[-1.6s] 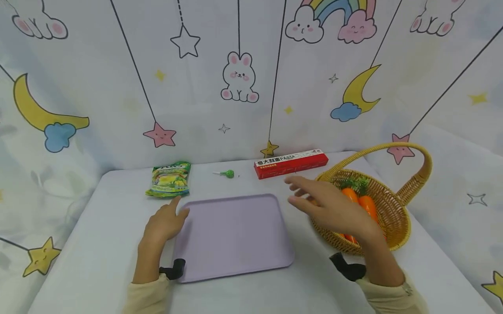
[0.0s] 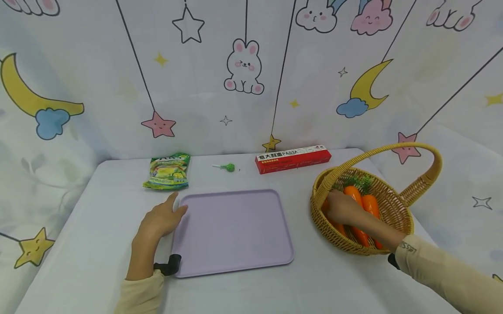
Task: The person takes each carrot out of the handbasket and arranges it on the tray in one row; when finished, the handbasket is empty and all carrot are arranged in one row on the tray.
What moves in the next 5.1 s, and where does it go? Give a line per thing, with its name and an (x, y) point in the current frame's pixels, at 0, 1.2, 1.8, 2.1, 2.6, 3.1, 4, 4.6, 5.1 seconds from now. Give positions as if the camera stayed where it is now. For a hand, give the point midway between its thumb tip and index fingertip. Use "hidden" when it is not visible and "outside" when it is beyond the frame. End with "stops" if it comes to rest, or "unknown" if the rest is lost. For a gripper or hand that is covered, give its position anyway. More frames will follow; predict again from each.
orange carrot with green leaves: (336, 222) (362, 221) (328, 254) (281, 240) (215, 227) (191, 231) (181, 232) (183, 226) (183, 226)
right hand: (325, 208) (351, 201) (312, 231) (267, 222) (205, 209) (182, 214) (176, 212) (212, 203) (312, 212)

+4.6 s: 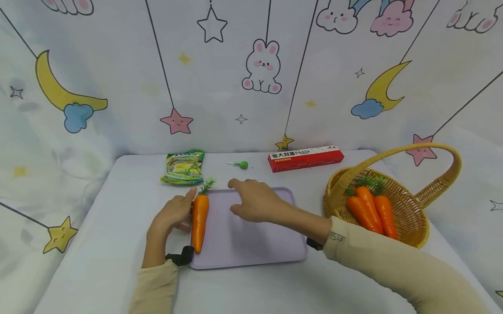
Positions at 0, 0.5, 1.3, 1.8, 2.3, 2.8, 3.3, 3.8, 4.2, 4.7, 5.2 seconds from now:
orange carrot with green leaves: (363, 215) (363, 215) (363, 215) (361, 215) (358, 215) (366, 213) (378, 214) (371, 245) (336, 258) (253, 218) (222, 218)
right hand: (231, 199) (330, 210) (356, 200) (354, 204) (352, 206) (357, 201) (367, 200) (358, 226) (323, 238) (247, 201) (216, 202)

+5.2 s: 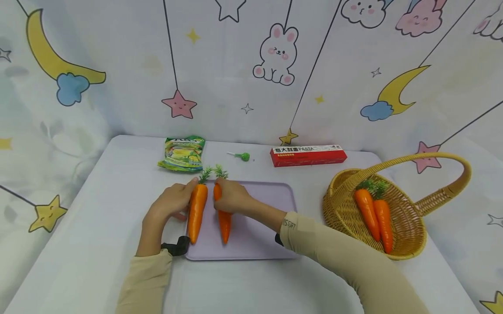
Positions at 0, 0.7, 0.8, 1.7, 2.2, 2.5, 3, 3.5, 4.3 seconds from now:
orange carrot with green leaves: (223, 213) (210, 216) (209, 216) (216, 214) stops
orange carrot with green leaves: (368, 213) (368, 213) (368, 213) (368, 213) (368, 213) (368, 213) (367, 209) (363, 211) (379, 213)
right hand: (216, 196) (207, 196) (207, 196) (282, 201) (362, 210) (368, 195) (363, 194) (359, 198) (367, 195)

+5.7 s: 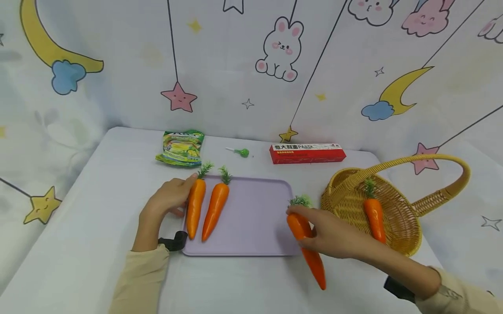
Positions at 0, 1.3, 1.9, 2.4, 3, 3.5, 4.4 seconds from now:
orange carrot with green leaves: (308, 248) (235, 212) (230, 210) stops
right hand: (293, 229) (228, 194) (227, 191) (251, 191) (359, 216) (377, 198) (371, 207)

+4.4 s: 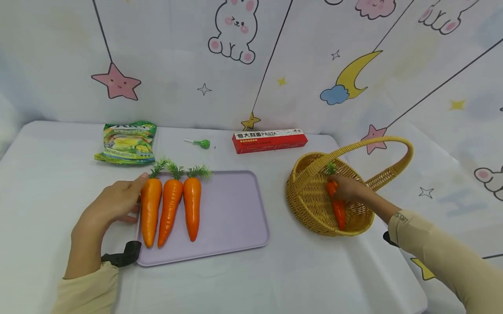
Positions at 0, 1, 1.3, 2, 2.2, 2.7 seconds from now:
orange carrot with green leaves: (337, 204) (341, 200) (341, 209) (292, 251) (261, 227) (218, 209)
right hand: (333, 190) (333, 180) (336, 189) (289, 225) (260, 205) (216, 191)

